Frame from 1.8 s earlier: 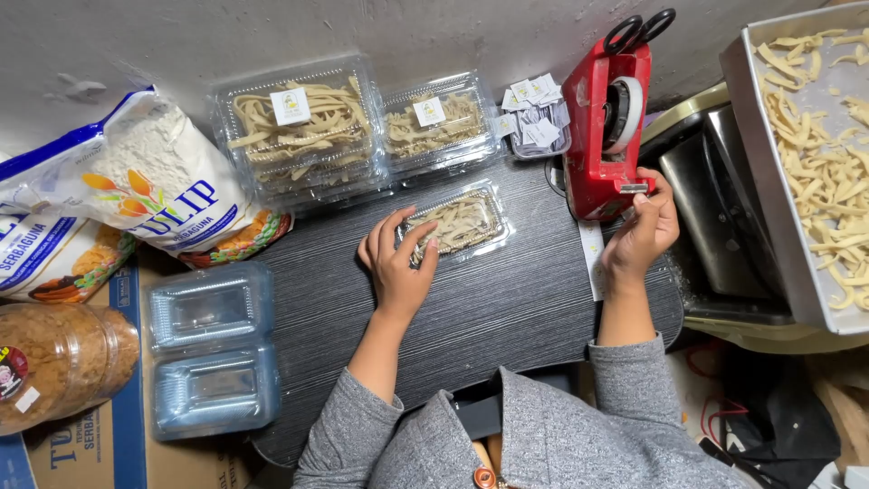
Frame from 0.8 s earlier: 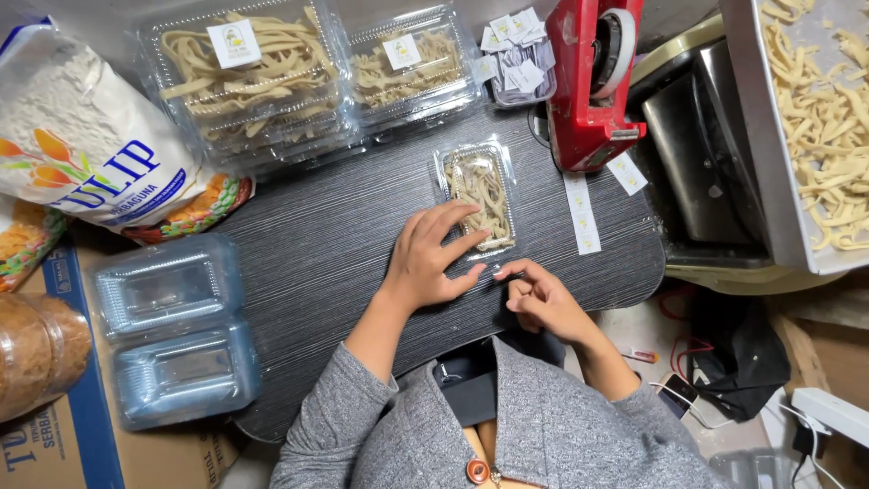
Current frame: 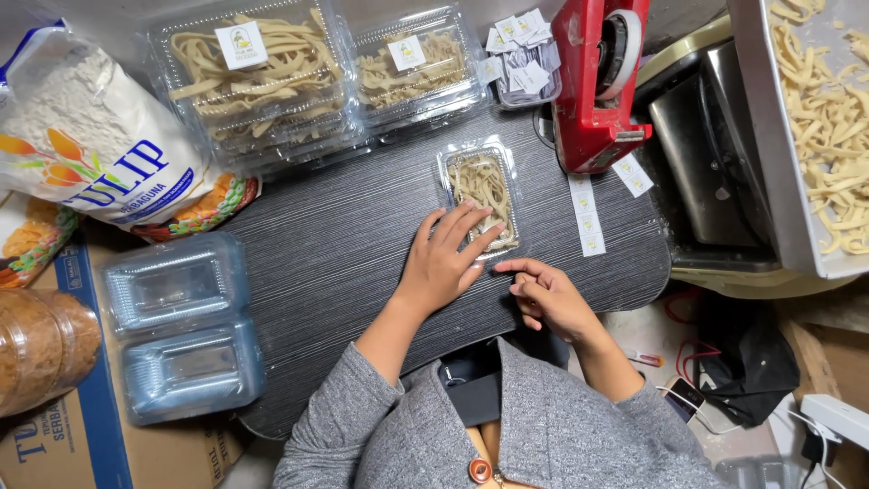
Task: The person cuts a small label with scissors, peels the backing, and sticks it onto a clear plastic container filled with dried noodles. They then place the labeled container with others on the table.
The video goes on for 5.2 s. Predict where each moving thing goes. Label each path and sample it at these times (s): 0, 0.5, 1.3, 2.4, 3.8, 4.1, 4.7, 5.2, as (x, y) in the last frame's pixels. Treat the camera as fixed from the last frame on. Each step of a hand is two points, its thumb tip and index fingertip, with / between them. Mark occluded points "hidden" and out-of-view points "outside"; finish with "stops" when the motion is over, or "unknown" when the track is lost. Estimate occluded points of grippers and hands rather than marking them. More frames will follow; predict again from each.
piece of clear tape: (492, 266) (493, 269) (506, 279) (499, 267) (508, 258) (498, 251) (491, 249) (488, 250)
left hand: (483, 257)/(500, 229) (488, 262)/(500, 230) (485, 265)/(500, 233) (496, 273)/(501, 235) (487, 267)/(497, 232) (476, 248)/(496, 229) (479, 249)/(470, 259) (477, 248)/(468, 261)
right hand: (515, 291)/(498, 269) (515, 282)/(499, 271) (512, 285)/(508, 281) (520, 274)/(503, 270) (503, 269)/(501, 265) (498, 257)/(497, 252) (495, 255)/(494, 252) (491, 253)/(491, 250)

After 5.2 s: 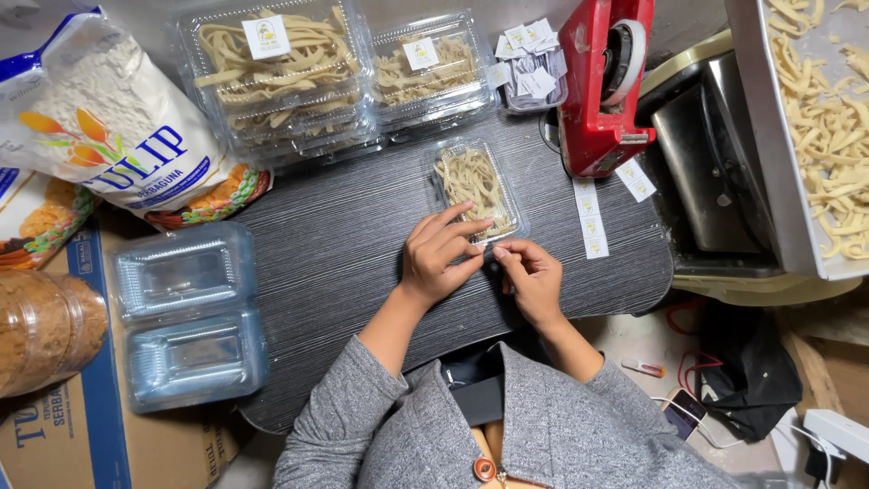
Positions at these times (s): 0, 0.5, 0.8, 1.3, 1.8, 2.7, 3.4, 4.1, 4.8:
left hand: (484, 242)/(476, 254) (485, 247)/(477, 262) (485, 249)/(474, 262) (491, 253)/(478, 261) (490, 250)/(479, 260) (352, 207)/(366, 199) (340, 215)/(371, 216) (349, 219)/(382, 224) (354, 218)/(386, 224)
right hand: (497, 249)/(498, 246) (499, 249)/(499, 244) (502, 252)/(500, 252) (508, 255)/(506, 259) (505, 245)/(499, 258) (567, 211)/(563, 239) (527, 132)/(529, 91) (523, 139)/(527, 95) (517, 140)/(527, 90)

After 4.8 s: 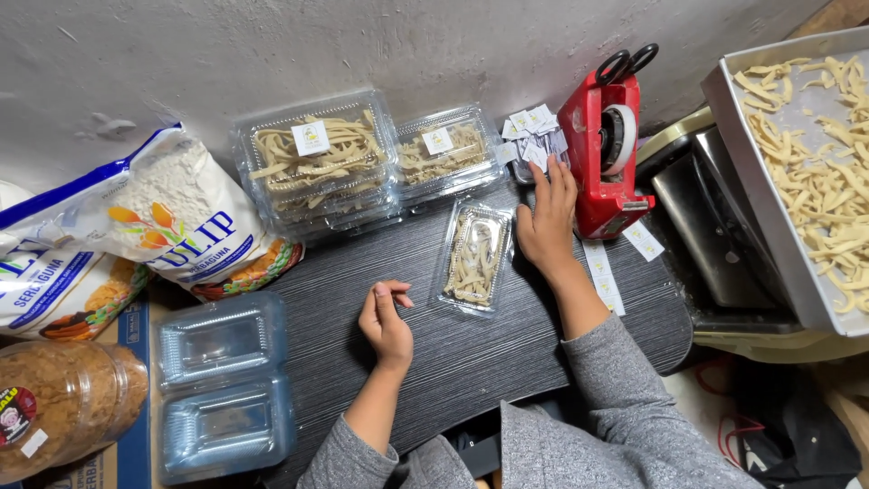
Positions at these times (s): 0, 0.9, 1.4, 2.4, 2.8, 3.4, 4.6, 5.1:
black-handled scissors: (622, 69) (622, 69) (622, 69) (622, 69) (622, 69) (663, 27) (457, 276) (386, 173)
small white paper label: hidden hidden (525, 184) (444, 283) (446, 283) (439, 280) (365, 258) (362, 256)
left hand: (378, 284)/(408, 289) (379, 283)/(410, 288) (388, 284)/(416, 291) (436, 284)/(432, 289) (439, 287)/(434, 286) (431, 283)/(427, 281) (361, 261)/(367, 265) (355, 266)/(363, 266)
right hand: (525, 208)/(532, 165) (518, 203)/(545, 158) (528, 189)/(540, 176) (473, 243)/(468, 237) (611, 85)/(642, 36) (686, 26)/(699, 6) (416, 277)/(419, 247) (365, 188)/(371, 67)

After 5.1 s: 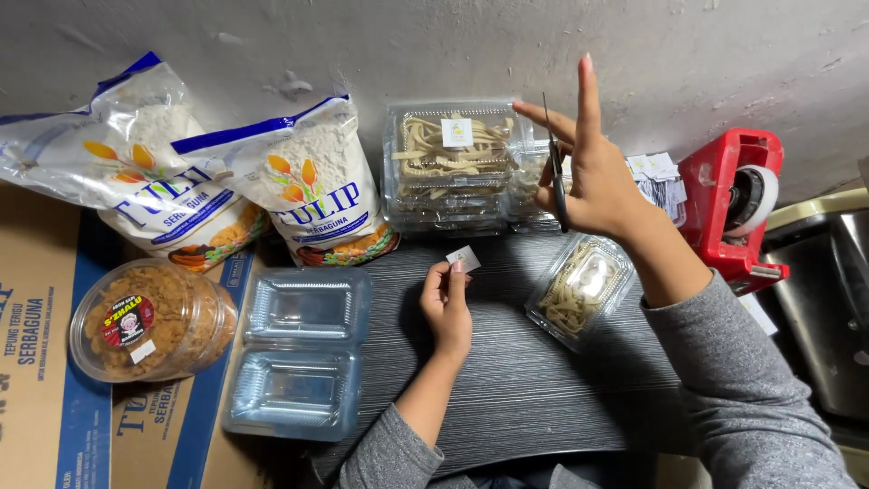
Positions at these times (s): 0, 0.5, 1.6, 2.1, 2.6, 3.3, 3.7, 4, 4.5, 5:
black-handled scissors: (555, 174) (552, 274) (511, 319) stops
small white paper label: (463, 259) (460, 260) (485, 278) stops
left hand: (456, 267)/(461, 270) (458, 265)/(461, 271) (482, 278)/(473, 298) stops
right hand: (527, 185)/(584, 68) (526, 294)/(510, 253) (495, 338)/(488, 334) (496, 341)/(488, 335) (497, 336)/(489, 332) (496, 336)/(489, 330) (496, 334)/(490, 330) (494, 330)/(489, 328) (490, 329)/(490, 328) (487, 328)/(489, 327)

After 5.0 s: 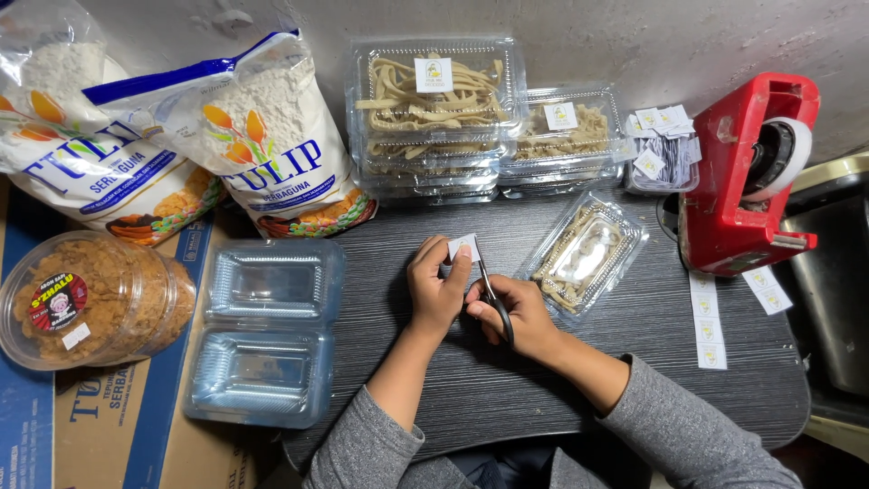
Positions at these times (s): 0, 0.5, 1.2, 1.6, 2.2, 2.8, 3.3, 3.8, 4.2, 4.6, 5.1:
black-handled scissors: (492, 293) (493, 293) (514, 280) (517, 280) (518, 279) (493, 297) stops
small white paper label: (463, 249) (466, 251) (479, 272) (490, 271) (482, 269) (468, 250) stops
left hand: (465, 245)/(457, 271) (469, 248)/(461, 274) (485, 270)/(474, 291) (494, 270)/(484, 280) (485, 268)/(480, 280) (473, 254)/(463, 268) stops
right hand: (469, 307)/(472, 305) (470, 308)/(471, 303) (492, 284)/(486, 281) (488, 286)/(487, 287) (491, 281)/(488, 282) (472, 315)/(469, 315) (479, 312)/(472, 318) (478, 310)/(471, 318) (474, 305)/(471, 319) stops

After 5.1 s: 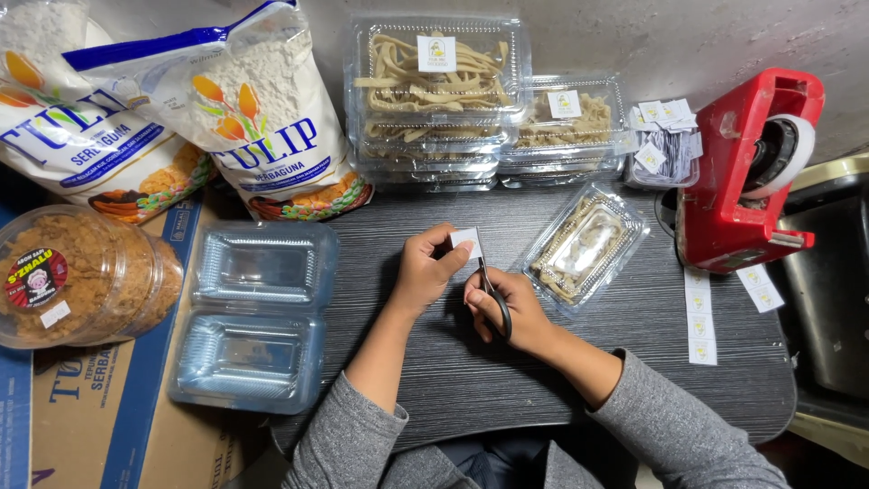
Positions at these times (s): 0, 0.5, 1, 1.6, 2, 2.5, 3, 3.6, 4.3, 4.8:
black-handled scissors: (487, 285) (496, 277) (507, 273) (478, 299) (479, 297) (479, 296) stops
small white paper label: (464, 243) (465, 254) (475, 266) (450, 250) (452, 252) (452, 252) (453, 252) (452, 252) (457, 256) (431, 242)
left hand: (471, 248)/(462, 256) (471, 256)/(460, 264) (473, 253)/(468, 268) (456, 259)/(446, 265) (457, 260)/(449, 268) (458, 261)/(450, 269) (457, 260)/(449, 268) (457, 260)/(447, 268) (460, 263)/(456, 270) (443, 246)/(447, 255)
right hand: (467, 290)/(470, 307) (478, 283)/(467, 276) (481, 276)/(478, 278) (452, 326)/(456, 314) (458, 319)/(458, 314) (459, 317)/(458, 315) (457, 317)/(459, 314) (458, 315)/(461, 315) (458, 311)/(462, 313) (461, 308)/(458, 303)

